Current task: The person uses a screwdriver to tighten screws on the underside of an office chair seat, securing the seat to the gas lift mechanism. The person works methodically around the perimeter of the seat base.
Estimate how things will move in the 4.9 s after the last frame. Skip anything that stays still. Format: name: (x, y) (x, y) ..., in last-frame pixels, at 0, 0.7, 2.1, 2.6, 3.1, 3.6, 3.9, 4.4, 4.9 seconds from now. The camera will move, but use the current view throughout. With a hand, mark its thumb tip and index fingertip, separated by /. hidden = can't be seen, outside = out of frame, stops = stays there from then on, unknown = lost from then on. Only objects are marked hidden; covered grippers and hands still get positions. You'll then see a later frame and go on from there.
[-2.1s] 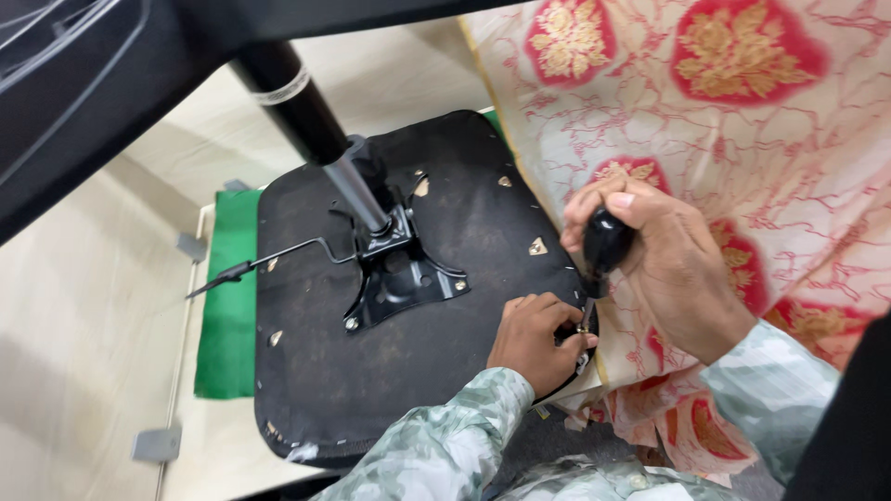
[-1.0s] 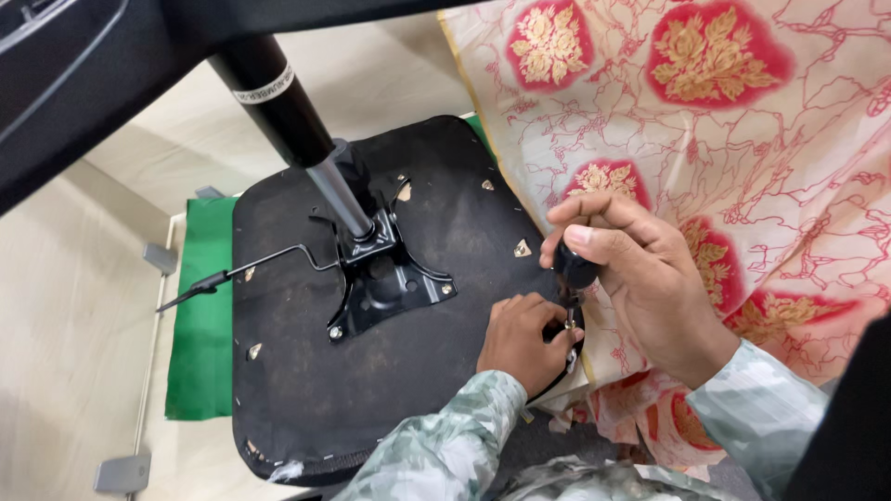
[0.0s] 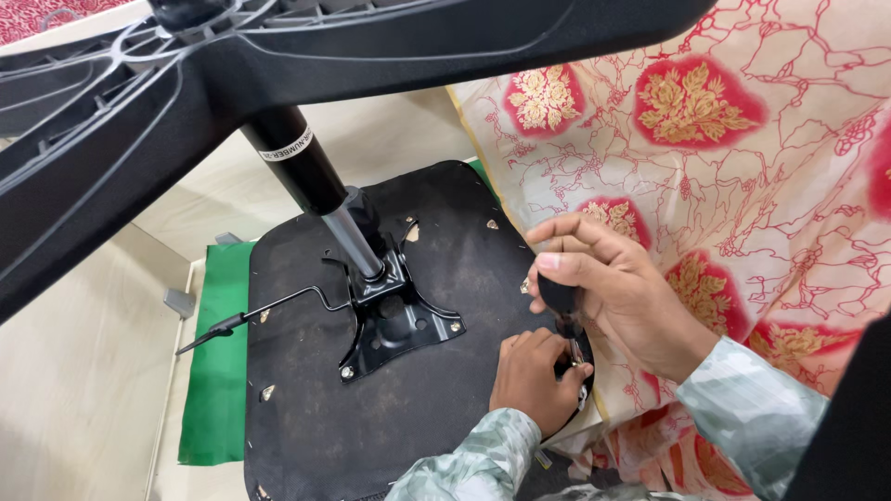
black-handled screwdriver: (562, 302) (582, 297) (576, 303) (559, 307) (563, 300) (557, 302) (557, 293) (575, 284) (582, 280)
right hand: (556, 258)/(536, 246) (577, 230)/(567, 241) (587, 231)/(565, 245) (558, 258)/(536, 263) (553, 241)/(547, 253) (555, 260)/(536, 252) (559, 245)/(531, 260) (584, 212)/(556, 249) (600, 205)/(564, 234)

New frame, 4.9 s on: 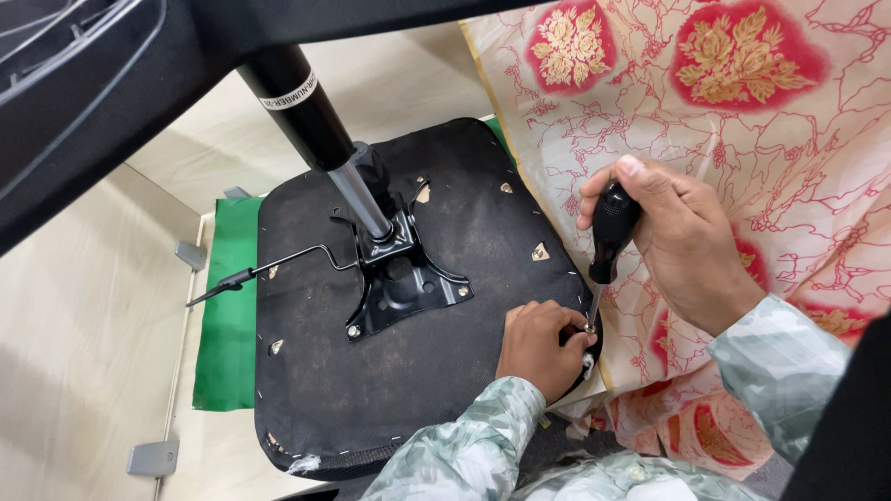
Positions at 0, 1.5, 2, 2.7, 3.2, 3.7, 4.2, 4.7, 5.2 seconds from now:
black-handled screwdriver: (608, 244) (592, 259) (602, 253) (595, 245) (604, 247) (597, 254) stops
left hand: (592, 335)/(582, 331) (600, 336)/(600, 321) (603, 340)/(585, 329) (595, 331)/(585, 321) (599, 336)/(584, 330) stops
right hand: (634, 162)/(591, 194) (578, 205)/(570, 208) (618, 188)/(590, 193) (625, 163)/(581, 206) (630, 190)/(590, 191) (613, 198)/(577, 210) (613, 181)/(579, 211) (606, 188)/(600, 191) (613, 185)/(591, 203)

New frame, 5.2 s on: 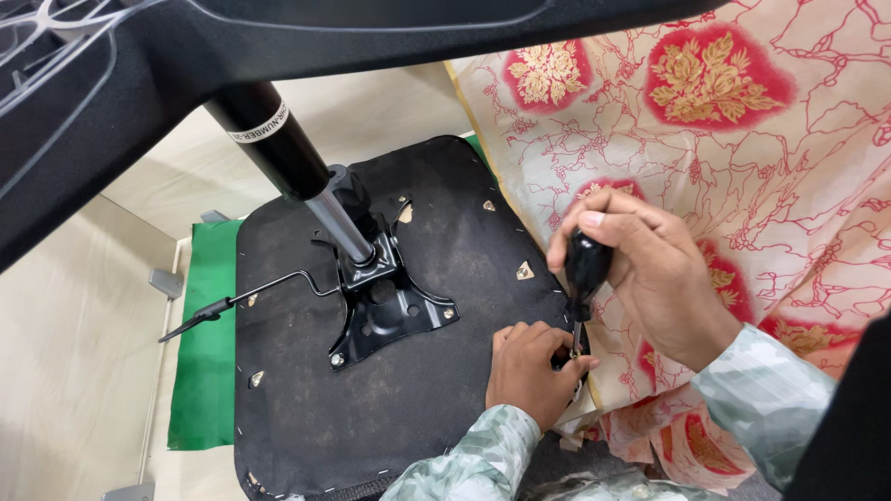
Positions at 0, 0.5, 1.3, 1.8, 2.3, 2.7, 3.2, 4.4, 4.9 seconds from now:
right hand: (597, 213)/(576, 230) (604, 196)/(568, 245) (599, 223)/(560, 246) (599, 214)/(564, 238) (599, 220)/(566, 247) (586, 242)/(574, 245) (591, 260)/(562, 266) (581, 205)/(551, 244) (585, 234)/(551, 246)

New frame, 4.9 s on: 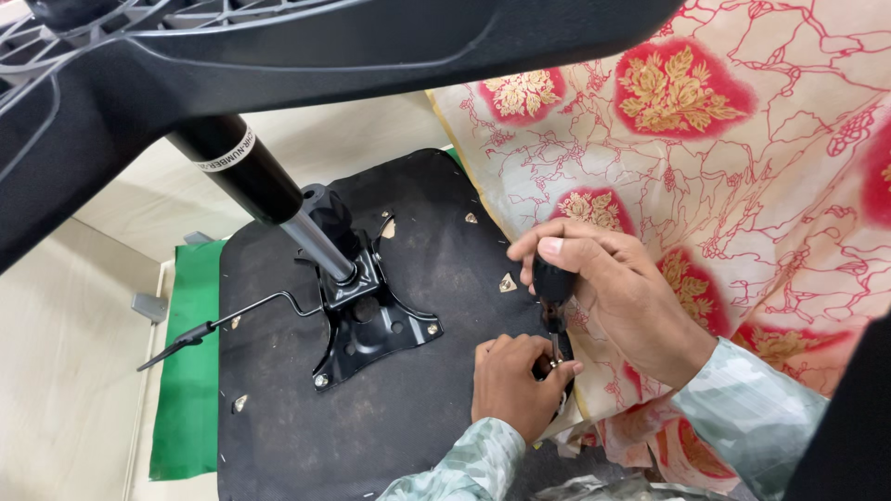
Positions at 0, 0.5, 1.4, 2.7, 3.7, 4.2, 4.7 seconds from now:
black-handled screwdriver: (554, 295) (558, 301) (554, 314) (545, 313) (540, 325) (547, 306) (542, 315)
left hand: (581, 369)/(553, 366) (580, 371)/(552, 368) (578, 385)/(554, 376) (563, 379)/(560, 363) (559, 373)/(547, 370) (557, 375)/(552, 363) (568, 379)/(548, 367)
right hand: (557, 247)/(526, 259) (561, 248)/(526, 277) (561, 255)/(543, 259) (556, 251)/(525, 270) (551, 271)/(521, 273) (553, 246)/(537, 248) (560, 262)/(531, 265)

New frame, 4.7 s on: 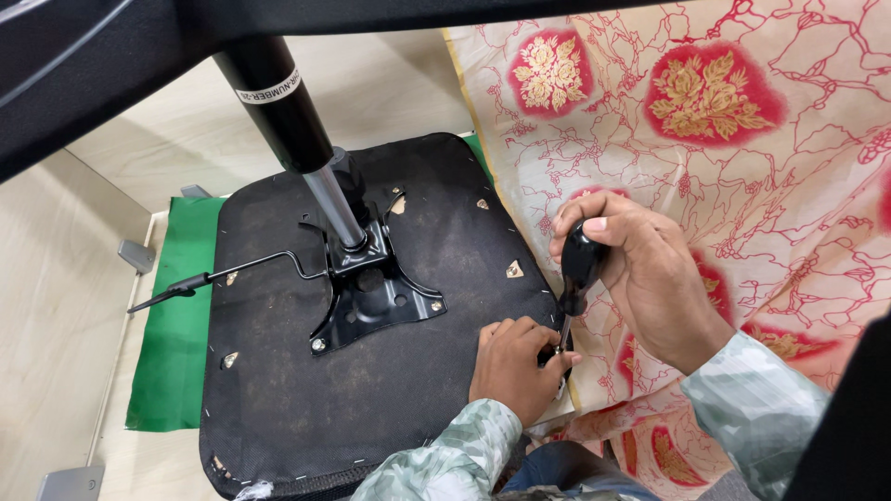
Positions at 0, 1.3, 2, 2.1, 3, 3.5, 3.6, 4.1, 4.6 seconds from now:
right hand: (603, 224)/(572, 227) (591, 214)/(569, 224) (602, 217)/(593, 224) (606, 222)/(593, 227) (616, 225)/(589, 238) (607, 191)/(565, 231) (604, 190)/(559, 236) (604, 220)/(562, 233) (577, 228)/(569, 226)

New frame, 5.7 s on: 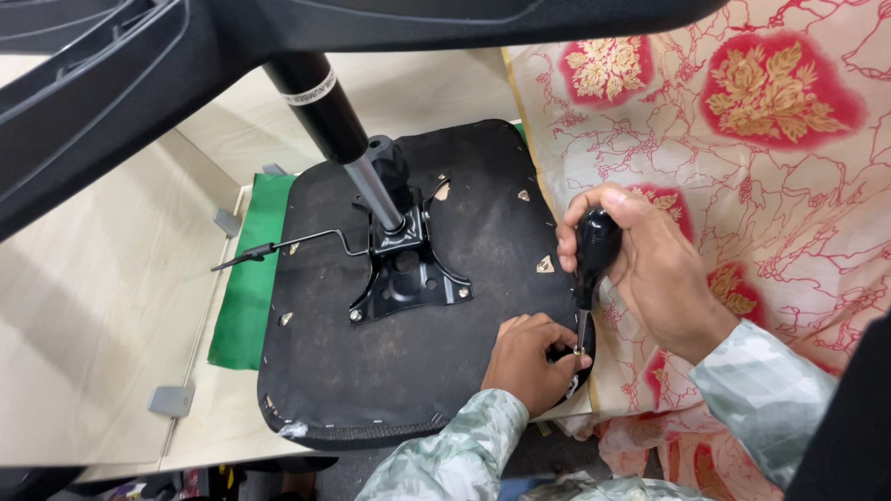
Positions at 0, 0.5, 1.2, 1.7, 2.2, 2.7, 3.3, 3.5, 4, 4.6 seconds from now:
black-handled screwdriver: (592, 264) (575, 270) (586, 275) (578, 279) (571, 278) (570, 282) (573, 276) (570, 279) (575, 280) (580, 280)
right hand: (618, 191)/(574, 222) (590, 211)/(554, 216) (594, 220)/(567, 225) (598, 220)/(562, 241) (586, 210)/(547, 238) (583, 230)/(542, 235) (585, 198)/(553, 235) (583, 201)/(560, 219) (594, 214)/(557, 229) (604, 188)/(564, 227)

